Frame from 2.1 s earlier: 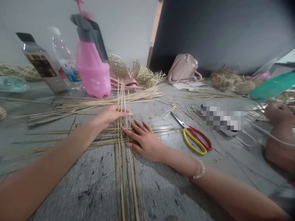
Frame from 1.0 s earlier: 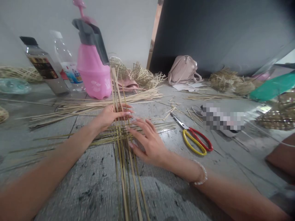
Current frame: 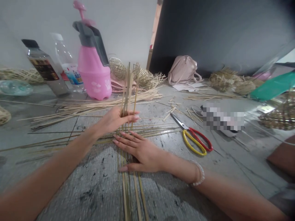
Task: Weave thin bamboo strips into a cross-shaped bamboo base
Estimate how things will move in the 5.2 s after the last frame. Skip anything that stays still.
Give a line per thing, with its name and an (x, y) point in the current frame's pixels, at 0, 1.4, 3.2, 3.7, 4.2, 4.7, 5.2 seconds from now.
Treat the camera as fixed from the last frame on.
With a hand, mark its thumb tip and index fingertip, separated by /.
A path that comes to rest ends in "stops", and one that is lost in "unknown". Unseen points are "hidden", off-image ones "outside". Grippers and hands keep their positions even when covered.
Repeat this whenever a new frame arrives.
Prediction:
cross-shaped woven bamboo base: (128, 136) (126, 128) (133, 134) (133, 134) (132, 134) (130, 134) (130, 135)
small metal clip: hidden hidden hidden hidden (107, 118) (121, 125) (127, 132)
left hand: (139, 118)/(140, 112) (132, 104)/(134, 105) unknown
right hand: (122, 172)/(114, 142) (126, 129)/(127, 118) (122, 117)/(125, 118) (122, 117)/(125, 118) (122, 116)/(125, 117) (120, 116)/(123, 116) (117, 117)/(123, 117)

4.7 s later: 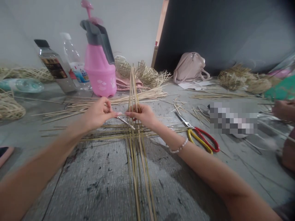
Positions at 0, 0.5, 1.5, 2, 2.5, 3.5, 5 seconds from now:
cross-shaped woven bamboo base: (135, 131) (134, 133) (135, 129) (134, 130) (129, 128) stops
small metal clip: (126, 122) (131, 129) (132, 121) (120, 123) stops
left hand: (120, 114)/(111, 108) (125, 120)/(118, 116) (116, 140)/(139, 129) (128, 143)/(140, 141) (124, 137)/(134, 129) (124, 138)/(129, 127) (141, 179)/(152, 169)
right hand: (124, 114)/(128, 114) (122, 114)/(127, 115) (127, 109)/(130, 110) (126, 112)/(129, 113) (141, 129)/(129, 119) (130, 138)/(126, 125) (138, 140)/(125, 129)

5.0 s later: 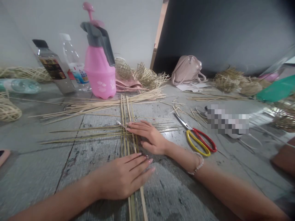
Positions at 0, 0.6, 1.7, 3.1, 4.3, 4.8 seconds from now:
red and yellow scissors: (194, 134) (194, 134) (194, 134) (193, 133) hidden (190, 204)
left hand: (143, 180)/(153, 170) (146, 192)/(156, 183) outside outside unknown
right hand: (139, 142)/(126, 131) (128, 150)/(121, 134) (128, 151)/(121, 134) (186, 136)/(195, 133) unknown

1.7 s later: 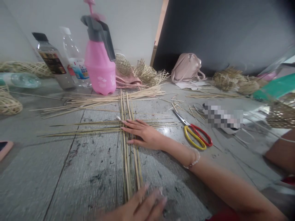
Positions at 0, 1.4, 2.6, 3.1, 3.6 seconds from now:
red and yellow scissors: (191, 129) (190, 128) hidden (186, 187) (181, 188)
left hand: outside/(167, 211) outside unknown
right hand: (128, 144)/(121, 128) (184, 131)/(193, 129) unknown

